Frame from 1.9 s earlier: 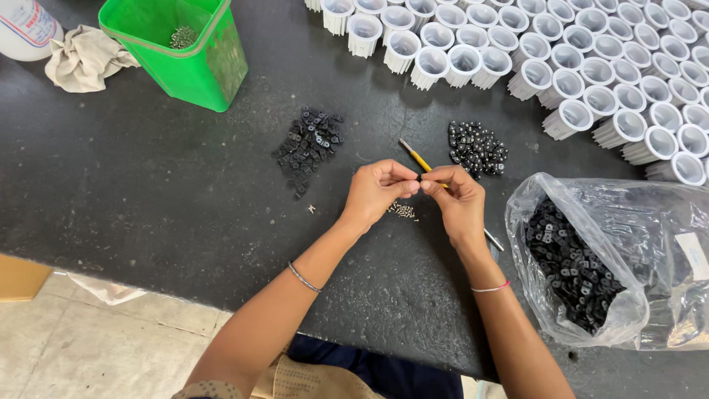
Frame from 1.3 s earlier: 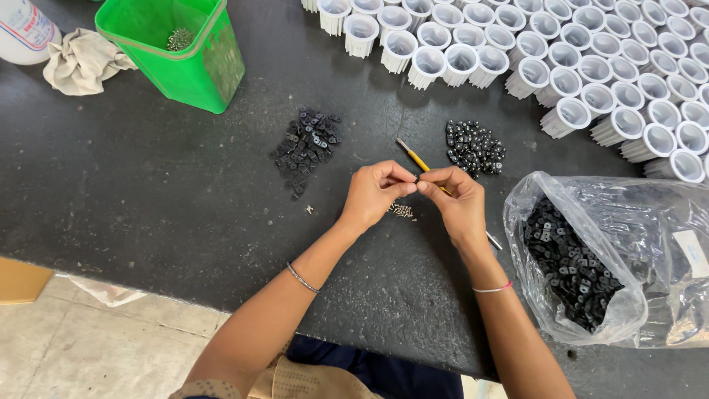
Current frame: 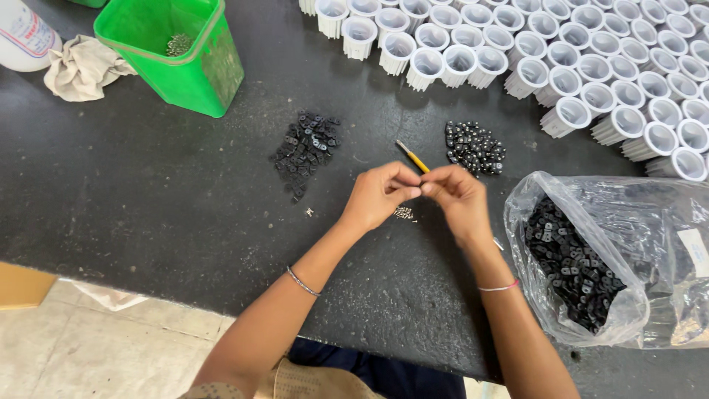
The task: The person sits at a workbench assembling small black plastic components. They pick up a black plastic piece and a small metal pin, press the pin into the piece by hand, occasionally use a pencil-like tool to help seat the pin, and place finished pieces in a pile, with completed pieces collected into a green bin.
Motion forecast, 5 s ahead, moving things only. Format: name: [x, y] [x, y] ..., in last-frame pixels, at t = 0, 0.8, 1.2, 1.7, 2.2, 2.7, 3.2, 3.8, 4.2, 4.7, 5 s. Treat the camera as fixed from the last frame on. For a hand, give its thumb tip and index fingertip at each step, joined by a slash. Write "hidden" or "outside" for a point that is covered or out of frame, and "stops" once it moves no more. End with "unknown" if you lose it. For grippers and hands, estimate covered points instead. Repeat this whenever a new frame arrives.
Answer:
small black plastic piece: hidden hidden [350, 135] [402, 171] [411, 179] [416, 186] [420, 177] [398, 159] [414, 176] [415, 181] [416, 187]
left hand: [419, 190]/[418, 181] [339, 147]/[335, 138] [346, 139]/[344, 136] [396, 176]/[398, 168] [405, 182]/[404, 177] [409, 187]/[411, 182] [412, 181]/[413, 172] [394, 164]/[398, 155] [405, 180]/[406, 176] [409, 187]/[408, 182] [410, 191]/[409, 186]
right hand: [425, 187]/[428, 179] [427, 178]/[423, 168] [402, 194]/[395, 182] [416, 181]/[420, 174] [416, 183]/[419, 177] [420, 187]/[420, 177] [419, 184]/[419, 171] [409, 189]/[410, 183] [423, 180]/[426, 176] [419, 183]/[428, 177] [420, 189]/[420, 183]

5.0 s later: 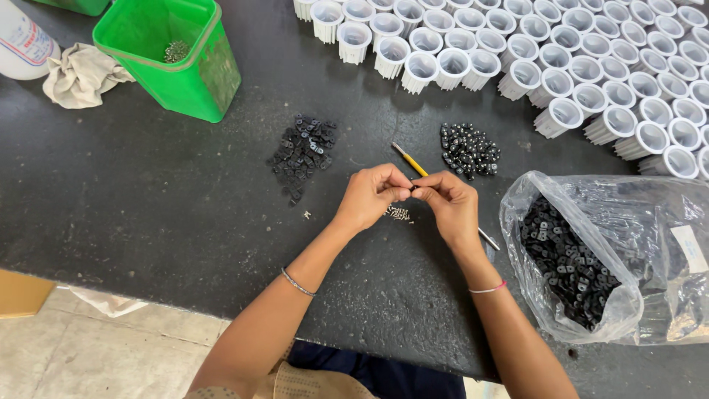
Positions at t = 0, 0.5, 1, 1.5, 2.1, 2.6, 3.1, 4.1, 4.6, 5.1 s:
small black plastic piece: hidden hidden hidden hidden hidden [360, 148] [385, 168] [410, 187] [415, 190] [383, 148]
left hand: [407, 192]/[406, 188] [405, 194]/[406, 189] [413, 189]/[413, 181] [294, 119]/[293, 112] [318, 151]/[319, 141] [356, 151]/[354, 144] [379, 174]/[382, 165] [402, 191]/[402, 186] [409, 194]/[411, 187] [375, 154]/[372, 149]
right hand: [417, 191]/[417, 185] [419, 192]/[418, 185] [419, 185]/[421, 181] [475, 158]/[475, 153] [423, 183]/[415, 173] [400, 201]/[388, 190] [394, 201]/[392, 194] [414, 188]/[417, 181] [419, 188]/[421, 184] [398, 201]/[395, 191]

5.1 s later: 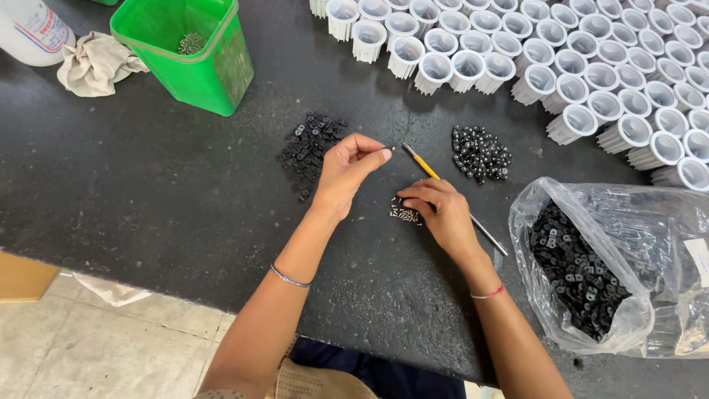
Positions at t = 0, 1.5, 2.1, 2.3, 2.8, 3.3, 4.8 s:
small black plastic piece: [392, 149] [410, 180] [418, 186] [419, 188] [421, 190] [419, 184] [454, 171]
left hand: [385, 154]/[381, 149] [406, 184]/[404, 178] [413, 192]/[412, 187] [414, 196]/[413, 190] [417, 196]/[416, 191] [413, 189]/[412, 185] [398, 173]/[394, 159]
right hand: [406, 202]/[403, 192] [418, 184]/[424, 179] [425, 186]/[422, 178] [426, 188]/[422, 181] [429, 188]/[424, 183] [430, 185]/[423, 181] [462, 169]/[460, 171]

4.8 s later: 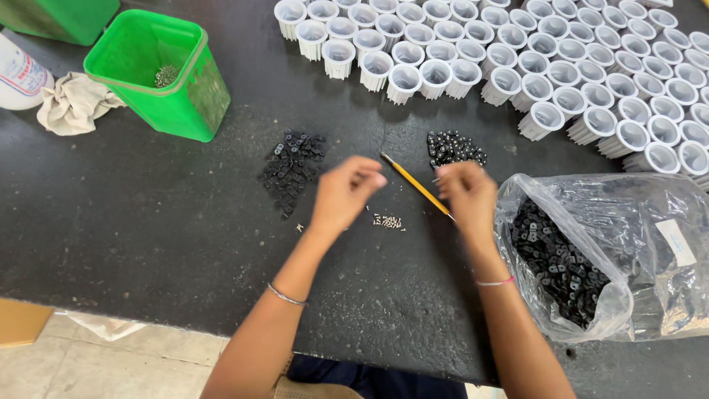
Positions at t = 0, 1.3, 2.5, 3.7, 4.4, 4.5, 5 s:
small black plastic piece: hidden hidden [370, 163] [403, 190] [411, 196] [411, 194] [378, 159]
left hand: [381, 181]/[376, 168] [305, 138]/[305, 130] [362, 164]/[366, 158] [397, 195]/[398, 188] [403, 200]/[407, 195] [403, 200]/[406, 194] [374, 167]/[372, 159]
right hand: [444, 171]/[442, 173] [411, 194]/[404, 186] [368, 215]/[369, 208] [409, 194]/[411, 188] [414, 197]/[414, 190] [415, 194]/[414, 189] [377, 219]/[381, 206]

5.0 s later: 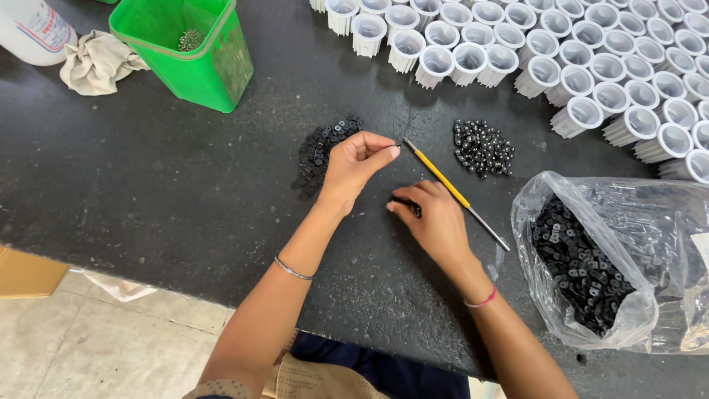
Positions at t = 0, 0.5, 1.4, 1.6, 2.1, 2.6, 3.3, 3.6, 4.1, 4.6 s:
small black plastic piece: [399, 145] [397, 150] [420, 174] [421, 178] [419, 182] [421, 178] [420, 180] [423, 181] [425, 185] [424, 188]
left hand: [393, 153]/[392, 145] [390, 152]/[389, 145] [412, 181]/[411, 175] [415, 184]/[415, 178] [412, 189]/[412, 184] [414, 183]/[414, 177] [413, 186]/[416, 179] [414, 188]/[417, 182] [416, 189]/[419, 185] [418, 193]/[421, 188]
right hand: [392, 207]/[397, 194] [390, 208]/[394, 202] [429, 179]/[432, 172] [427, 183]/[430, 176] [424, 188]/[426, 177] [434, 177]/[434, 172] [426, 183]/[428, 180] [426, 186]/[430, 173] [429, 190]/[429, 181] [429, 190]/[430, 185]

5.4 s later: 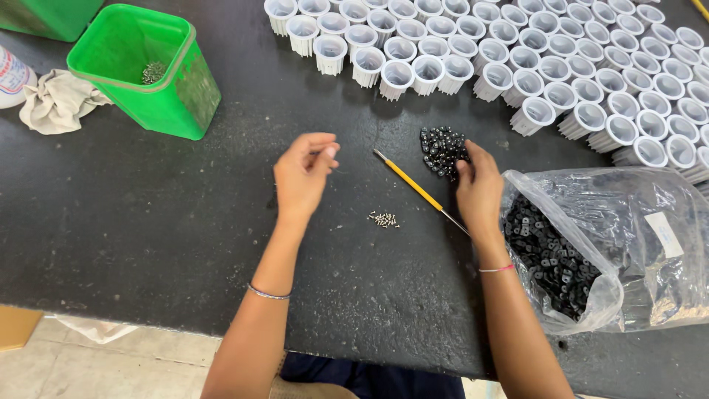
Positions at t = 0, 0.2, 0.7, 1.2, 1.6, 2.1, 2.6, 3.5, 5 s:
small black plastic piece: hidden hidden hidden [316, 177] [352, 162] [365, 174] [373, 183] [398, 194] [378, 175]
small metal pin: hidden hidden hidden hidden hidden hidden [391, 208] [398, 195] hidden
left hand: [331, 148]/[332, 136] [305, 140]/[304, 129] [306, 146]/[303, 141] [316, 184]/[312, 173] [349, 169]/[345, 162] [363, 180]/[363, 169] [372, 188]/[371, 179] [391, 199]/[392, 194] [373, 181]/[374, 172]
right hand: [462, 161]/[469, 140] [435, 168]/[446, 142] [440, 165]/[440, 151] [405, 209]/[402, 199] [399, 219]/[394, 213] [396, 225]/[390, 215] [395, 210]/[395, 202] [403, 196]/[403, 188] [393, 211]/[395, 206]

